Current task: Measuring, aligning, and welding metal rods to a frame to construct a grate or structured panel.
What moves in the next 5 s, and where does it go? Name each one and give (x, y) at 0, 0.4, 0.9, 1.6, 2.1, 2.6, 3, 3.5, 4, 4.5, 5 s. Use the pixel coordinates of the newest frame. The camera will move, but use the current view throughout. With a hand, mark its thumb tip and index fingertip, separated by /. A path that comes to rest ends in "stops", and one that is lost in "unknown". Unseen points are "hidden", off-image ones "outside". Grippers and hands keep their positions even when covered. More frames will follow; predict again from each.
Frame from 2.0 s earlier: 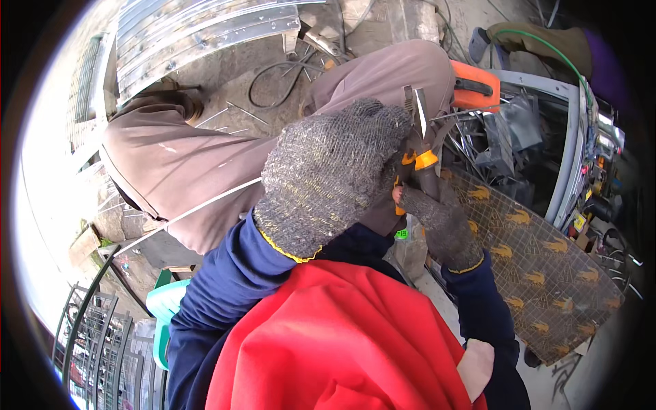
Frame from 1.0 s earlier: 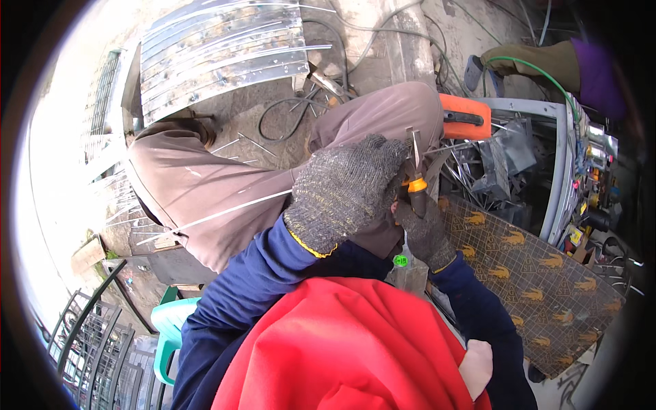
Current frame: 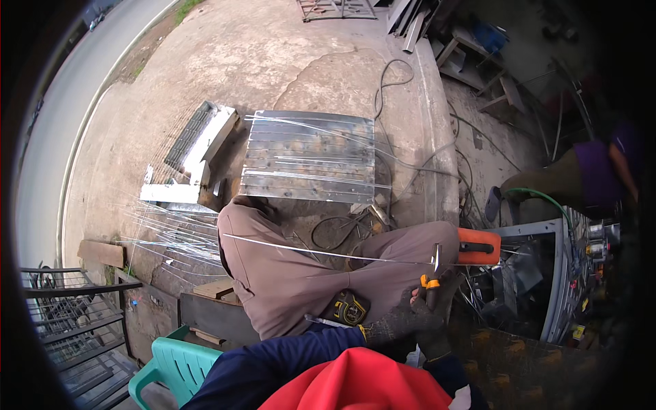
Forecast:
pliers with orange and black handles: (430, 282) (418, 277) (411, 284) (413, 273) (421, 295) (430, 293) (421, 266) (427, 271) (413, 288) (411, 292) (407, 294)
long thin metal rod: (343, 256) (338, 256) (332, 263) (338, 254) (338, 279) (341, 279) (345, 274) (373, 262) (395, 251) (383, 262) (376, 261)
left hand: (432, 321)/(436, 307) (427, 308)/(423, 294) (396, 301)/(400, 288) (397, 319)/(399, 295) (420, 287)/(417, 274) (426, 285)/(425, 275) (432, 269)/(419, 248) (424, 262)/(418, 239) (392, 258)/(393, 250) (391, 269)/(393, 257) (380, 271)/(386, 256)
right hand: (415, 301)/(417, 291) (403, 295)/(404, 285) (396, 296)/(394, 288) (398, 290)/(400, 281) (401, 314)/(408, 304) (416, 306)/(419, 289) (411, 301)/(424, 279) (418, 293)/(426, 267) (401, 313)/(410, 296) stops

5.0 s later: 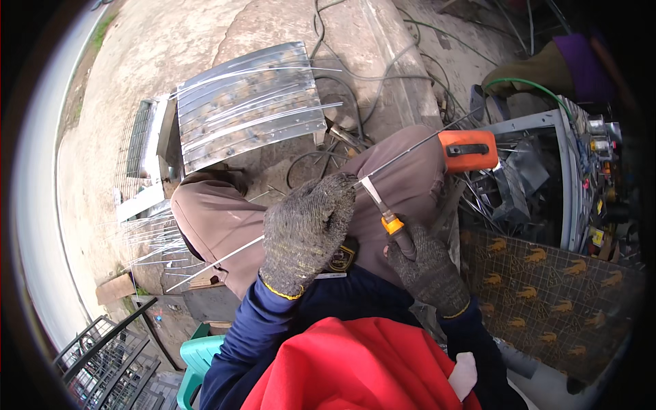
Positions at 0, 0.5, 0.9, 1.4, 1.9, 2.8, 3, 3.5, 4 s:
pliers with orange and black handles: (392, 223) (388, 223) (387, 224) (397, 230) (397, 230) (396, 231) (395, 229) (396, 239) (398, 242)
long thin metal rod: (338, 194) (325, 197) (329, 201) (348, 206) (348, 205) (352, 210) (354, 205) (334, 217) (335, 219)
left hand: (344, 207)/(346, 186) (341, 205)/(343, 184) (349, 201)/(349, 184) (350, 211)/(354, 199) (348, 214)/(352, 200) (350, 222)/(356, 206) (348, 232)/(355, 205) (338, 232)/(350, 210) (342, 234)/(354, 208)
right hand: (389, 252)/(396, 220) (382, 255)/(385, 240) (382, 251)/(382, 238) (391, 256)/(396, 233) (395, 261)/(394, 245) (394, 252)/(397, 231) (391, 254)/(393, 232) (393, 271)/(388, 253) (390, 275)/(385, 251)

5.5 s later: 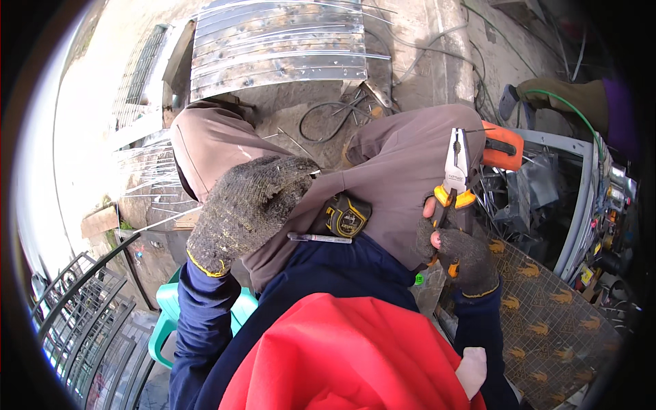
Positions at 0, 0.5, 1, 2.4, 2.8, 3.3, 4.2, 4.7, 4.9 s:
pliers with orange and black handles: (454, 195) (468, 173) (458, 179) (413, 222) (416, 219) (403, 217) (360, 244) (357, 251) (353, 251)
short cut piece of metal rod: (478, 130) (479, 130) (480, 131) (287, 24) hidden hidden hidden hidden hidden
left hand: (285, 206)/(298, 178) (202, 207)/(208, 187) (180, 180)/(186, 176) (283, 22)/(289, 15) (291, 54)/(290, 44) (314, 241)/(327, 217) (309, 247)/(311, 230) (289, 247)/(295, 227) (294, 246)/(301, 223)
right hand: (437, 237)/(432, 208) (456, 200)/(461, 171) (445, 205)/(447, 185) (425, 250)/(420, 216) (417, 243)/(418, 214) (386, 233)/(395, 212) (374, 257)/(378, 230) (363, 234)/(365, 210) (356, 229)/(351, 206)

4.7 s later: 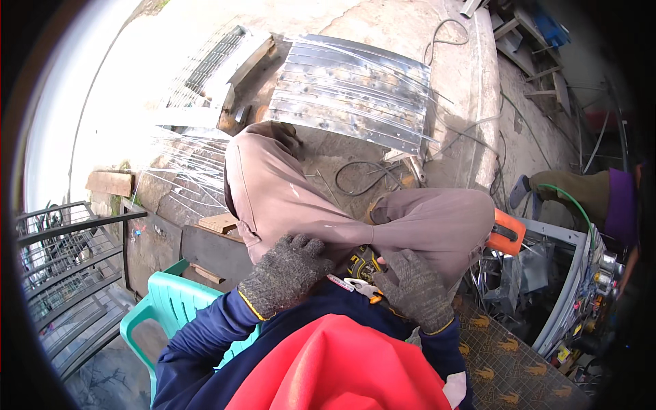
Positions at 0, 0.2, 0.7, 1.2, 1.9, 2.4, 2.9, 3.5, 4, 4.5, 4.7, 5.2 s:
pliers with orange and black handles: (375, 295) (374, 294) (395, 298) hidden hidden hidden hidden hidden hidden hidden hidden hidden
long thin metal rod: hidden hidden (376, 66) (376, 66) (365, 64) (362, 32) (357, 26) (365, 36) (368, 49) (364, 66) (367, 65) (358, 57)
left hand: (318, 278)/(328, 262) (322, 278)/(333, 260) (326, 262)/(336, 241) (273, 44)/(267, 54) (292, 27)/(289, 32) (285, 3)/outside outside (315, 13)/(306, 16) (335, 46)/(337, 28) (335, 56)/(344, 44) (334, 58)/(343, 46) (335, 46)/(337, 39)
right hand: (383, 282)/(389, 263) (379, 277)/(380, 257) (429, 186)/(432, 167) (451, 119)/(451, 112) (453, 112)/(450, 109) (440, 78)/(445, 77) (439, 77)/(438, 78) (438, 79)/(440, 70) (434, 85)/(438, 80) (432, 89)/(435, 82) (434, 83)/(438, 80) (419, 88)/(422, 80)

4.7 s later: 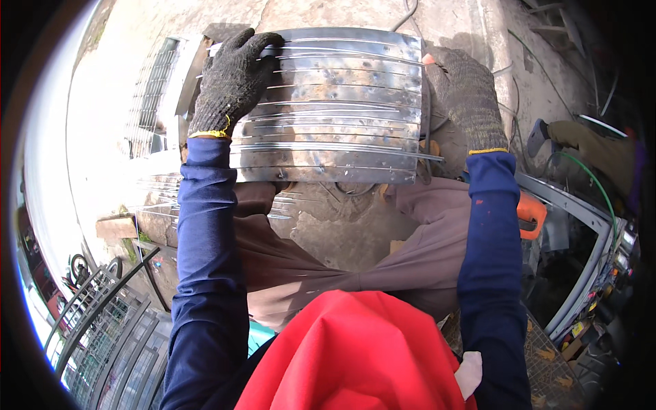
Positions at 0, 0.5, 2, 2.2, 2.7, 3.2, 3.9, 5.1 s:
long thin metal rod: (323, 49) (305, 46) (327, 46) stops
short thin metal rod: hidden hidden (314, 103) (307, 106) (311, 111) (313, 111) (410, 66) (496, 165)
left hand: (271, 61)/(278, 40) (261, 50)/(262, 36) (353, 149)/(360, 123) (362, 156)/(367, 128) (368, 172)/(376, 143) (375, 227)/(382, 212) (323, 143)/(323, 130) (342, 158)/(344, 136)
right hand: (427, 61)/(433, 50) (405, 77)/(409, 61) (374, 110)/(372, 97) (373, 114)/(371, 103) (367, 117)/(368, 101) (363, 127)/(361, 113) (435, 116)/(434, 95) (491, 175)/(477, 159)

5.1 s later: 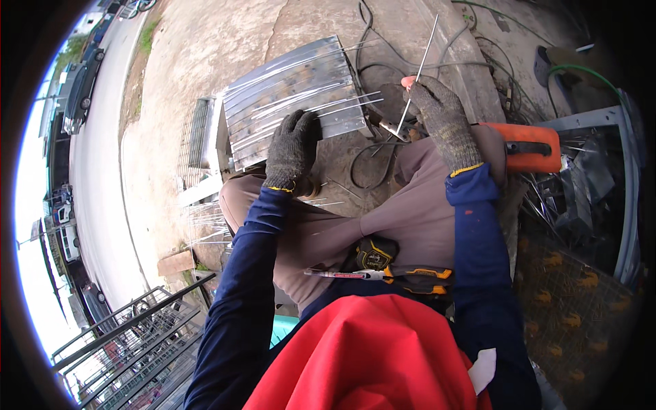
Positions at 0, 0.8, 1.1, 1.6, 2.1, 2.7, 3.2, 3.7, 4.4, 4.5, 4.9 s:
short thin metal rod: (417, 78) (413, 76) (404, 90) (398, 90) (397, 91) (369, 108) (355, 105) (356, 105) (359, 110) stops
long straight metal rod: (305, 116) (305, 119) (307, 119) (288, 127) (268, 112) stops
left hand: (315, 131)/(312, 117) (323, 122)/(319, 103) (364, 112)/(361, 96) (344, 111)/(345, 97) (308, 100)/(310, 85) (307, 91)/(307, 82) (309, 84)/(304, 78) (317, 100)/(311, 84) (337, 106)/(324, 87) (338, 105)/(319, 84) (349, 107)/(327, 78)
right hand: (411, 84)/(404, 84) (409, 85)/(401, 85) (402, 97)/(397, 91) (399, 100)/(394, 97) (397, 102)/(392, 96) (373, 120)/(376, 106) (361, 115)/(362, 102) (360, 114)/(361, 101) (367, 123)/(370, 109) (372, 130)/(375, 117) (374, 132)/(376, 120)

